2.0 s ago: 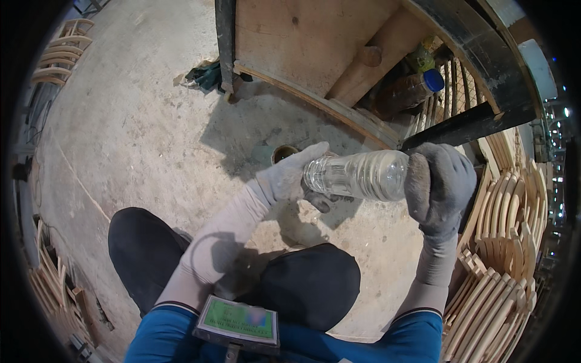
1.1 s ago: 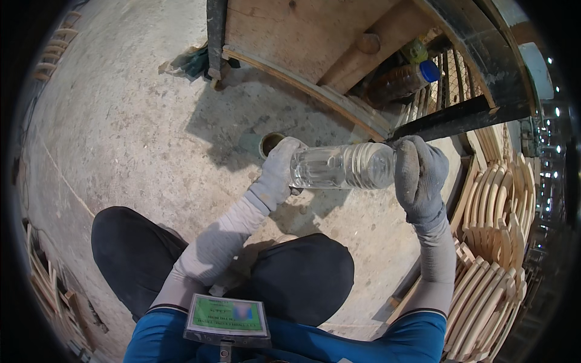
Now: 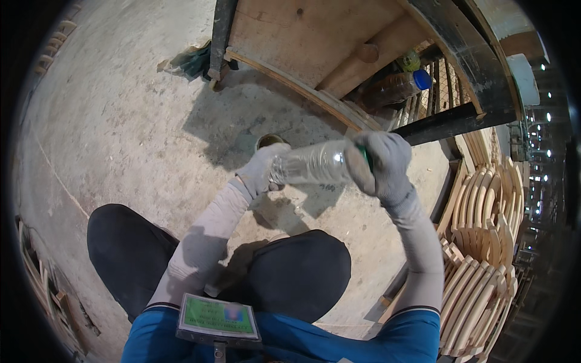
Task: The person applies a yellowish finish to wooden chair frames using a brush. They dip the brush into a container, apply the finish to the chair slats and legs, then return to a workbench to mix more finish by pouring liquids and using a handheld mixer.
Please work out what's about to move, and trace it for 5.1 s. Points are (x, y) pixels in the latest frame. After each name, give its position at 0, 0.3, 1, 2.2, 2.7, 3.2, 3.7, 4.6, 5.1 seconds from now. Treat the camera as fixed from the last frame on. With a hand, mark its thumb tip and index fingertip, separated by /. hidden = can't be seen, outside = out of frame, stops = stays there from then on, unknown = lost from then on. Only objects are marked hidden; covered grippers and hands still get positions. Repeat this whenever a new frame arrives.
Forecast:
clear plastic bottle: (316, 163) (304, 183) (301, 164) (369, 182) (365, 189) (404, 183) (433, 159) (437, 150) (441, 148)
green bottle cap: (366, 158) (344, 194) (373, 164) (314, 183) stops
glue cup with flat handle: (270, 143) (270, 143) (270, 143) (271, 147) (279, 150) (315, 115) (349, 135) (352, 142) (350, 140)
left hand: (286, 152)/(294, 155) (293, 156)/(299, 160) (279, 153)/(284, 149) (259, 149)/(255, 127) (260, 137)/(258, 133) (282, 98)/(299, 93) (313, 94)/(320, 97) (320, 106)/(326, 102) (316, 101)/(324, 105)
right hand: (345, 153)/(358, 144) (334, 205)/(343, 161) (361, 176)/(372, 151) (349, 185)/(372, 163) (334, 190)/(368, 174) (364, 182)/(399, 164) (424, 162)/(461, 152) (435, 155)/(469, 144) (432, 153)/(470, 141)

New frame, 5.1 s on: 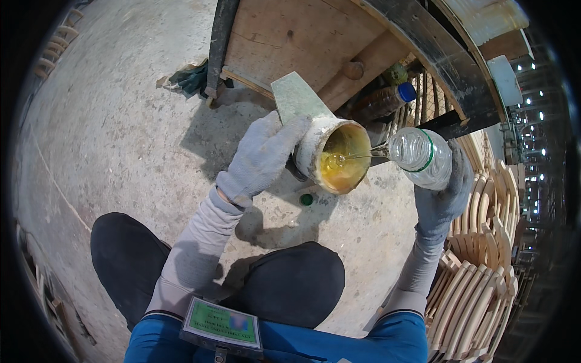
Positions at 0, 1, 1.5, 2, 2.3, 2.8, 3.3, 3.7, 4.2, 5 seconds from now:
clear plastic bottle: (424, 158) (428, 156) (432, 155) (438, 157) (428, 157) (403, 159) (407, 161) (405, 157) (400, 156) (380, 168)
glue cup with flat handle: (336, 155) (333, 150) (331, 150) (331, 153) (331, 154) (331, 155) (336, 156) (349, 138) (336, 126) (334, 113)
right hand: (416, 163)/(451, 148) (424, 161)/(457, 146) (425, 159)/(461, 143) (424, 162)/(465, 147) (414, 163)/(453, 147) (393, 169)/(431, 149) (378, 177)/(425, 145) (382, 169)/(424, 146) (390, 163)/(426, 150) (367, 183)/(401, 152)

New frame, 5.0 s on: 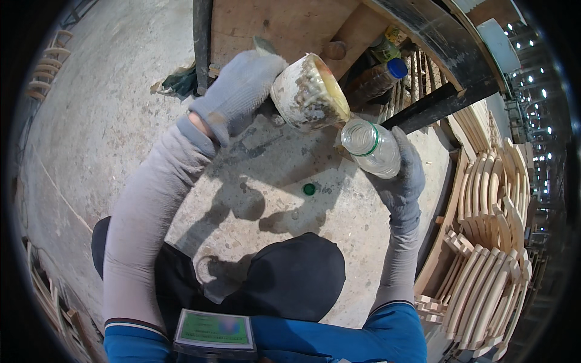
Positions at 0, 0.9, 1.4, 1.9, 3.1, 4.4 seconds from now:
clear plastic bottle: (373, 148) (334, 138) (285, 144) (286, 149) (296, 151) (314, 151)
green bottle cap: (310, 189) (310, 189) (310, 189) hidden (345, 149) (370, 136)
glue cup with flat handle: (310, 93) (236, 158) (229, 152) stops
left hand: (277, 102)/(291, 73) (226, 140)/(221, 142) (250, 132)/(273, 133) (250, 136)/(268, 135) (256, 130)/(268, 135) (265, 145)/(268, 139)
right hand: (361, 166)/(393, 130) (316, 165)/(323, 117) (313, 177)/(318, 135) (318, 174)/(323, 157) (350, 170)/(344, 130) (356, 129)/(360, 138)

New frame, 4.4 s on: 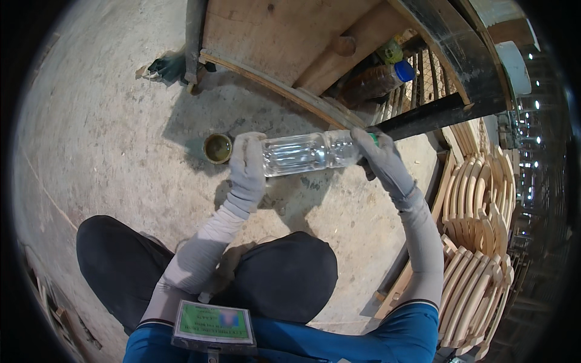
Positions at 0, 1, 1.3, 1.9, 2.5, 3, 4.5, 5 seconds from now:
clear plastic bottle: (313, 152) (392, 107) (404, 95) (404, 95) hidden hidden hidden hidden
green bottle cap: (373, 141) (412, 104) (424, 93) (424, 93) hidden hidden hidden hidden
glue cup with flat handle: (218, 148) (218, 148) (218, 148) (239, 139) (127, 83) hidden hidden hidden
wooden sliding cabinet door with knob: (345, 47) (345, 47) (345, 47) (367, 44) (394, 60) (418, 54) hidden hidden
left hand: (260, 141)/(264, 135) (184, 137)/(178, 129) (202, 153)/(198, 134) (220, 168)/(219, 165) (148, 200)/(160, 179) unknown
right hand: (359, 131)/(361, 140) (419, 93)/(423, 95) (352, 107)/(353, 90) (328, 72)/(330, 57) (389, 135)/(386, 131) (420, 362)/(412, 345) unknown

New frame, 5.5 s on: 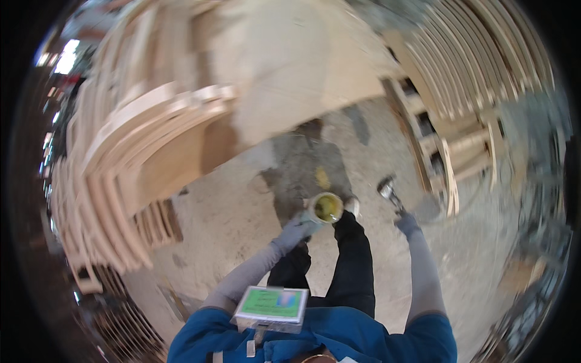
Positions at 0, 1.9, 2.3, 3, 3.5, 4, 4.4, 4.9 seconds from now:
glue cup with flat handle: (327, 208) (354, 190) stops
metal pneumatic drill: (388, 191) (389, 191) (388, 189) (389, 190) (389, 191) (379, 207) (362, 227) (357, 225)
thin metal mixing rod: hidden (299, 129) (307, 140) (341, 188) (352, 197) stops
left hand: (314, 225)/(316, 221) (299, 133)/(298, 135) (305, 143)/(307, 146) (335, 186)/(331, 183) (345, 202)/(343, 202) (353, 194)/(356, 196) (353, 200)/(356, 204) (353, 198)/(356, 201)
right hand: (397, 220)/(397, 211) (393, 200)/(397, 192) (393, 199)/(398, 192) (393, 200)/(399, 192) (394, 199)/(400, 190) (378, 215)/(387, 206) (361, 236)/(368, 227) (357, 234)/(363, 224)

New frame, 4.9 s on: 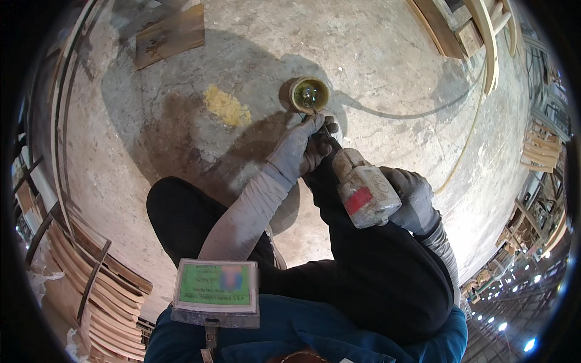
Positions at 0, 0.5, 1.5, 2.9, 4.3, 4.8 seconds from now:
metal pneumatic drill: (365, 189) (346, 162) (335, 178) (335, 175) (340, 155) (330, 174)
thin metal mixing rod: (318, 117) (310, 106) (309, 107) (310, 106) (314, 94) (310, 106)
left hand: (317, 115)/(327, 118) (314, 113)/(331, 115) (310, 112)/(319, 121) (310, 111)/(322, 120) (319, 97)/(328, 108) (315, 112)/(325, 121)
right hand: (372, 204)/(377, 172) (358, 180)/(372, 164) (357, 183)/(374, 174) (352, 186)/(369, 174) (360, 168)/(375, 152) (353, 179)/(370, 171)

